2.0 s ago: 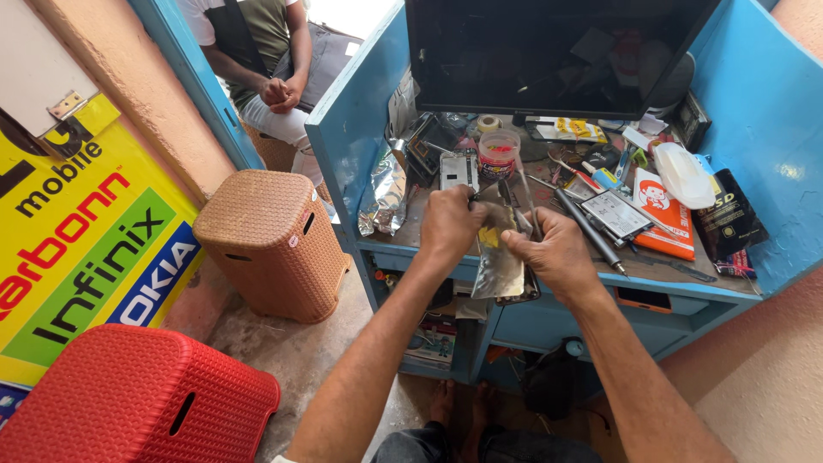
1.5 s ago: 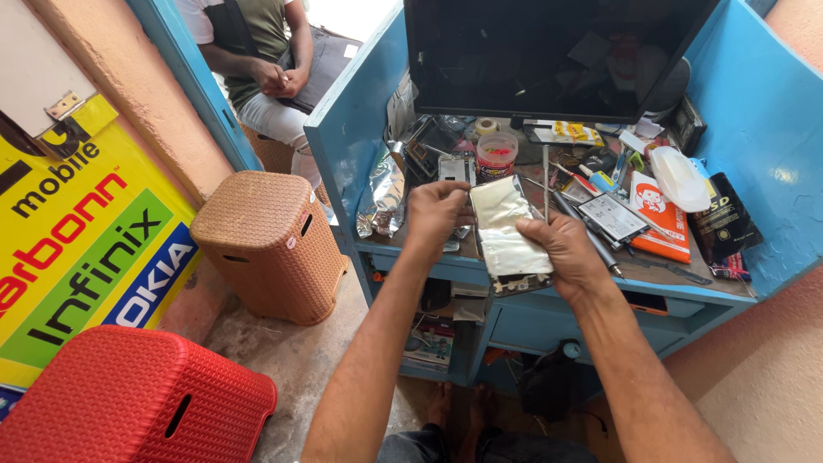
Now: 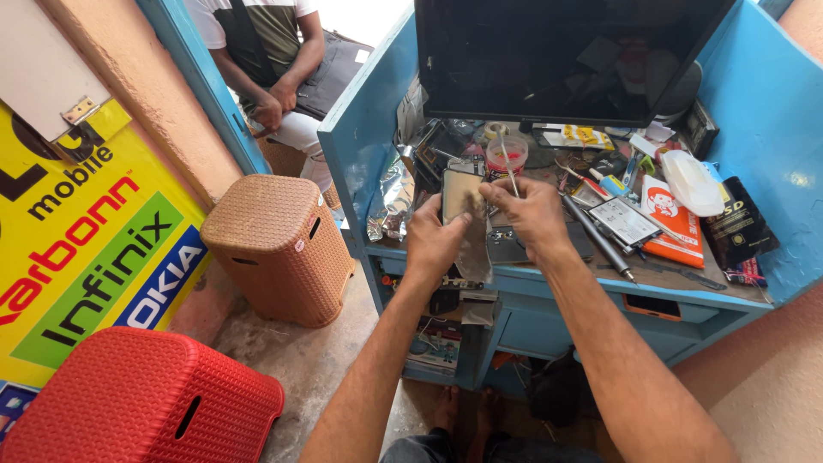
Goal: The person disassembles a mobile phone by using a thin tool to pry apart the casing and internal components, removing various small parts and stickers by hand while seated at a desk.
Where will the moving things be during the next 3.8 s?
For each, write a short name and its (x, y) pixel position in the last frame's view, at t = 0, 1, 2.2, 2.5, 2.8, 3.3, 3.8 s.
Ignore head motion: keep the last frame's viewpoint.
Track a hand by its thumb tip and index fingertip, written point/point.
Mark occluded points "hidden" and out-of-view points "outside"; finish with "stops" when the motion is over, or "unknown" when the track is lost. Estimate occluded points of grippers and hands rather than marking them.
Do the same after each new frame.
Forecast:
phone chassis frame: (464, 224) (450, 233) (431, 231) (431, 228) (417, 231) (409, 242) (429, 254)
silver and copper foil sheet: (465, 224) (450, 226) (431, 226) (430, 222) (417, 224) (409, 234) (429, 245)
thin metal pry tool: (509, 170) (491, 162) (460, 184) (474, 171) (482, 184) (524, 182) (499, 211)
left hand: (468, 214)/(463, 197) (448, 213)/(452, 198) (430, 213)/(428, 199) (426, 209)/(426, 194) (416, 213)/(414, 197) (407, 222)/(405, 205) (424, 234)/(422, 217)
right hand: (483, 190)/(487, 191) (486, 185)/(478, 191) (449, 207)/(447, 209) (459, 196)/(455, 203) (473, 210)/(477, 214) (534, 204)/(533, 196) (501, 279)/(503, 223)

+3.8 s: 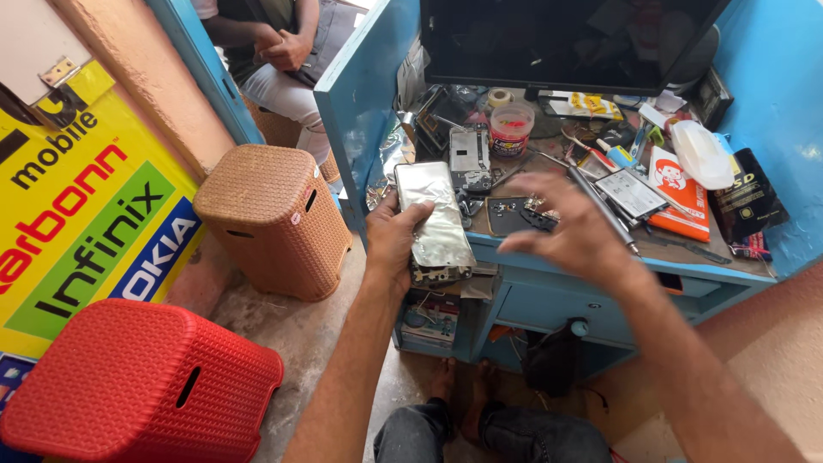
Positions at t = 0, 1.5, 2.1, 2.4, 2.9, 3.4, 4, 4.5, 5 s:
phone chassis frame: (433, 225) (469, 311) (468, 313) (464, 315) (463, 311) (513, 281) (518, 278) (472, 321) (455, 339)
silver and copper foil sheet: (433, 216) (474, 269) (509, 233) (495, 237) (469, 271) (541, 255) (541, 251) (508, 277) (514, 258)
left hand: (428, 204)/(427, 187) (475, 303)/(480, 278) (472, 317)/(478, 292) (464, 320)/(471, 289) (466, 303)/(445, 273) (485, 301)/(461, 273) (450, 267)/(446, 262) (464, 307)/(459, 248) (442, 332)/(460, 256)
right hand: (507, 251)/(511, 193) (482, 287)/(473, 275) (501, 243)/(492, 241) (486, 248)/(475, 244) (472, 276)/(466, 261) (532, 251)/(510, 247) (519, 256)/(499, 249) (478, 272)/(476, 261) (488, 265)/(488, 249)

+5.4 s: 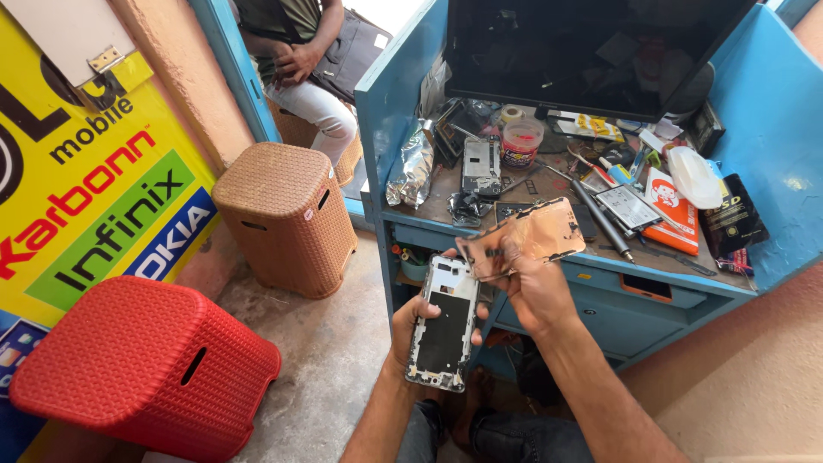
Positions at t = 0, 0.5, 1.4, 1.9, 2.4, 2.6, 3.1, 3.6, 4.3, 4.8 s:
phone chassis frame: (444, 322) (446, 304) (398, 331) (401, 332) (426, 380) (432, 408) (462, 399) (484, 405) (497, 386) (520, 371)
silver and copper foil sheet: (525, 239) (526, 222) (462, 173) (484, 189) stops
left hand: (436, 308)/(460, 252) (434, 295)/(440, 229) (384, 316)/(392, 256) (387, 319)/(397, 257) (412, 362)/(436, 298) (415, 367)/(466, 342) (445, 323)/(448, 299) (471, 328)/(465, 323) (460, 242)/(455, 246) (471, 201)/(476, 202)
right hand: (511, 240)/(500, 235) (514, 226)/(508, 217) (485, 189)/(484, 171) (490, 196)/(483, 147) (448, 314)/(441, 311) (458, 337)/(456, 343) (479, 327)/(478, 334) (486, 324)/(487, 333) (511, 310)/(507, 319) (547, 305)/(538, 314)

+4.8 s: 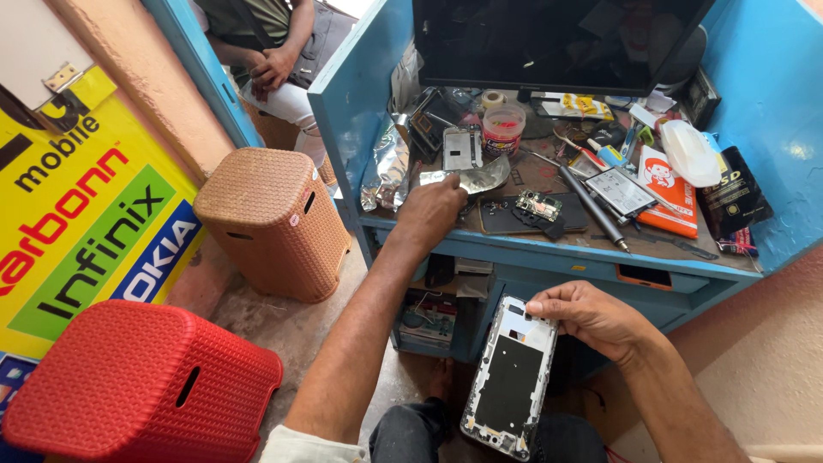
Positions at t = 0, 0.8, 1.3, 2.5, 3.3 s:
phone chassis frame: (511, 377) (537, 368) (542, 373) (547, 382) (543, 382)
silver and copper foil sheet: (468, 179) (479, 178) (481, 179) (423, 116) (404, 118)
left hand: (451, 199)/(456, 200) (474, 175)/(472, 176) (475, 202)/(464, 187) (408, 108)/(403, 116) (424, 145)/(427, 138)
right hand: (534, 305)/(527, 315) (568, 304)/(559, 314) (575, 313)/(564, 321) (585, 325)/(572, 336) (580, 328)/(567, 336)

